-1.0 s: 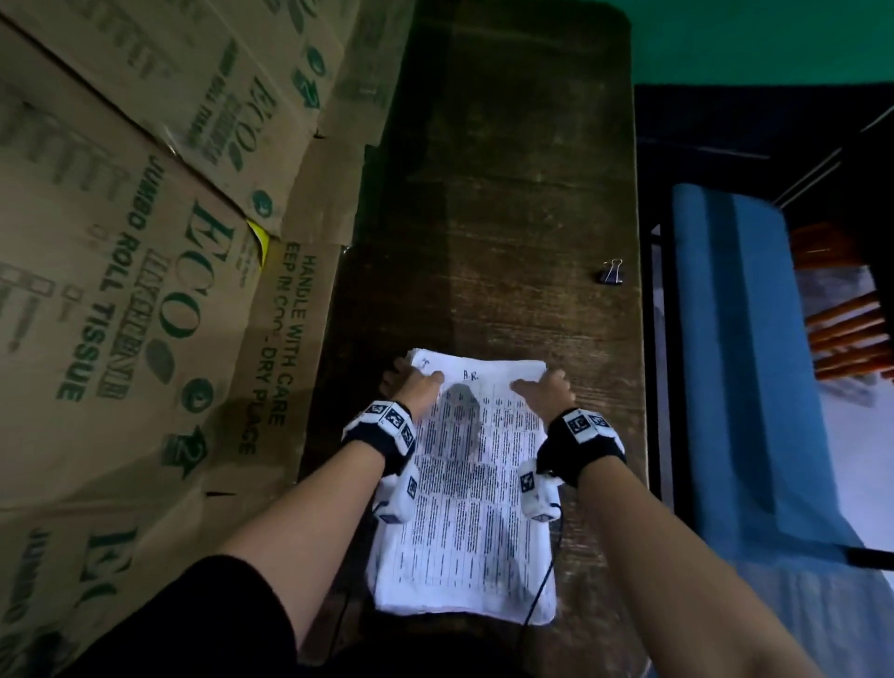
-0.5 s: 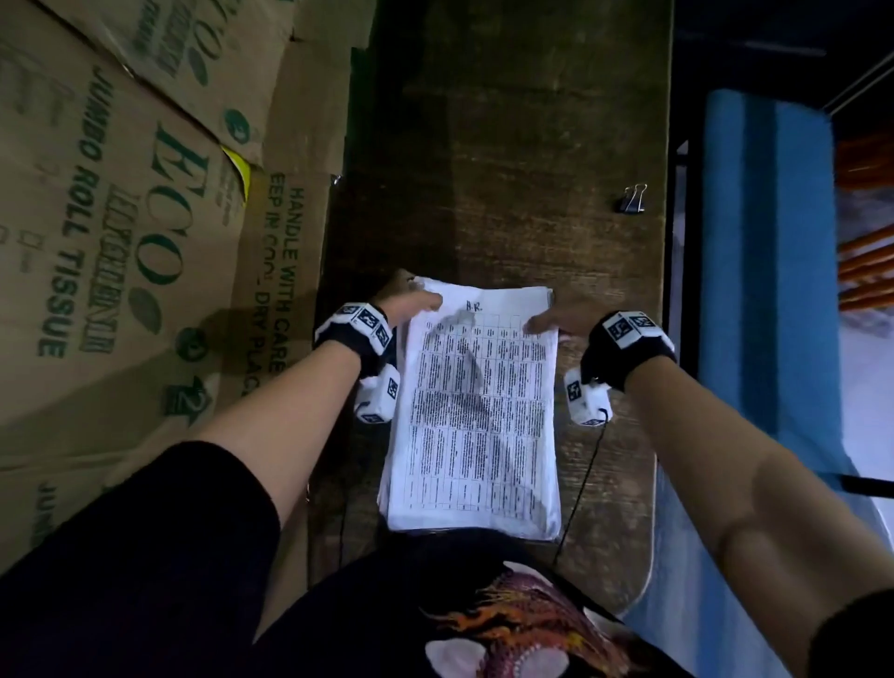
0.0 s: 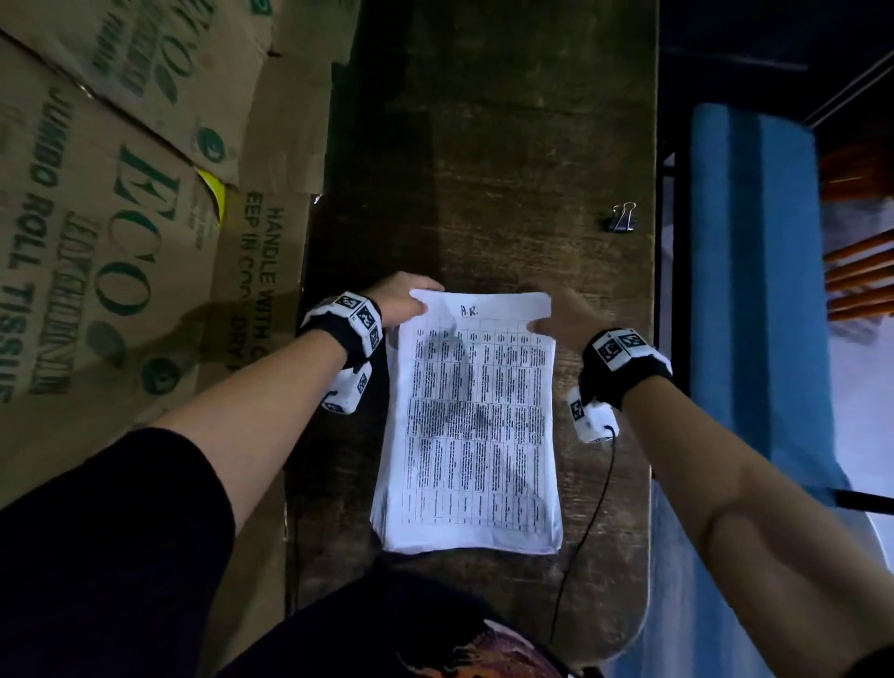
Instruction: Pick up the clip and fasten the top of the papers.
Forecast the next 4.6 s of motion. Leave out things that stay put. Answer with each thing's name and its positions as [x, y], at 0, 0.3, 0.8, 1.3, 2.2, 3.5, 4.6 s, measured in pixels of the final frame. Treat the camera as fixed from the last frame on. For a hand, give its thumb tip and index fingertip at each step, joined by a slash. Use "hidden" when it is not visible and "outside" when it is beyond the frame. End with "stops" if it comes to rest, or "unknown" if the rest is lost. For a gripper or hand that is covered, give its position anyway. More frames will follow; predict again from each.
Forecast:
stack of printed white papers: [469, 418] [469, 422] [470, 422] [473, 421] [469, 421] [467, 412] [472, 357]
black binder clip: [620, 219] [620, 219] [595, 248] [498, 282] [479, 283] [477, 292] [476, 231]
left hand: [421, 309]/[442, 289] [420, 306]/[441, 293] [435, 309]/[435, 291] [446, 308]/[446, 297] [443, 310]/[450, 294] [436, 298]/[427, 295] [441, 353]/[423, 333]
right hand: [528, 324]/[530, 287] [601, 231]/[616, 209] [610, 247]/[617, 251] [505, 290]/[507, 283] [488, 292]/[495, 277] [478, 348]/[486, 332] [526, 285]/[573, 249]

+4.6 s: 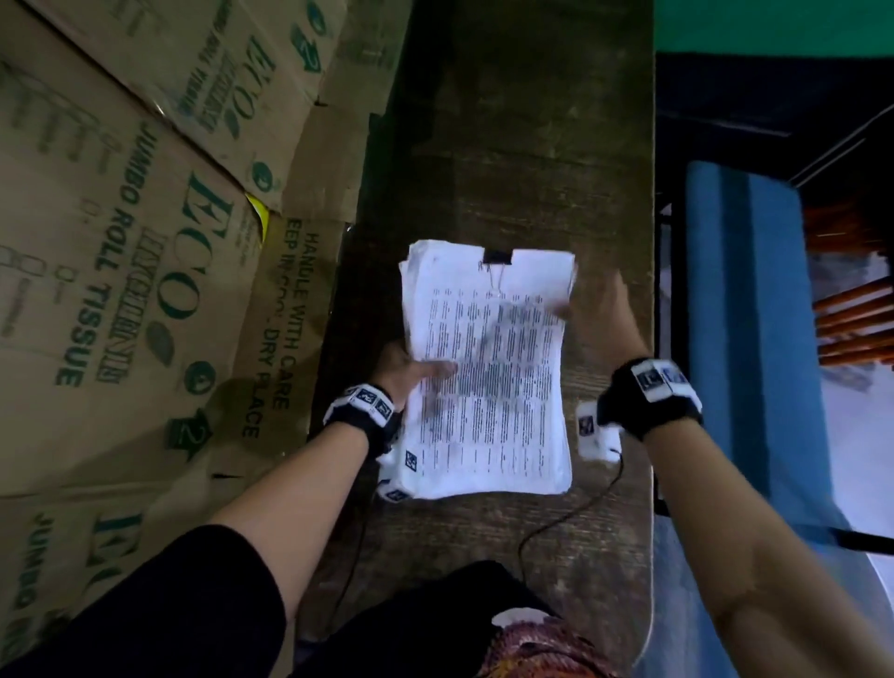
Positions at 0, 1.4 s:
stack of printed white papers: [487, 372] [582, 234]
black binder clip: [496, 259] [596, 156]
left hand: [460, 366]/[443, 348] [540, 329]/[536, 271]
right hand: [539, 309]/[581, 279] [606, 328]/[601, 279]

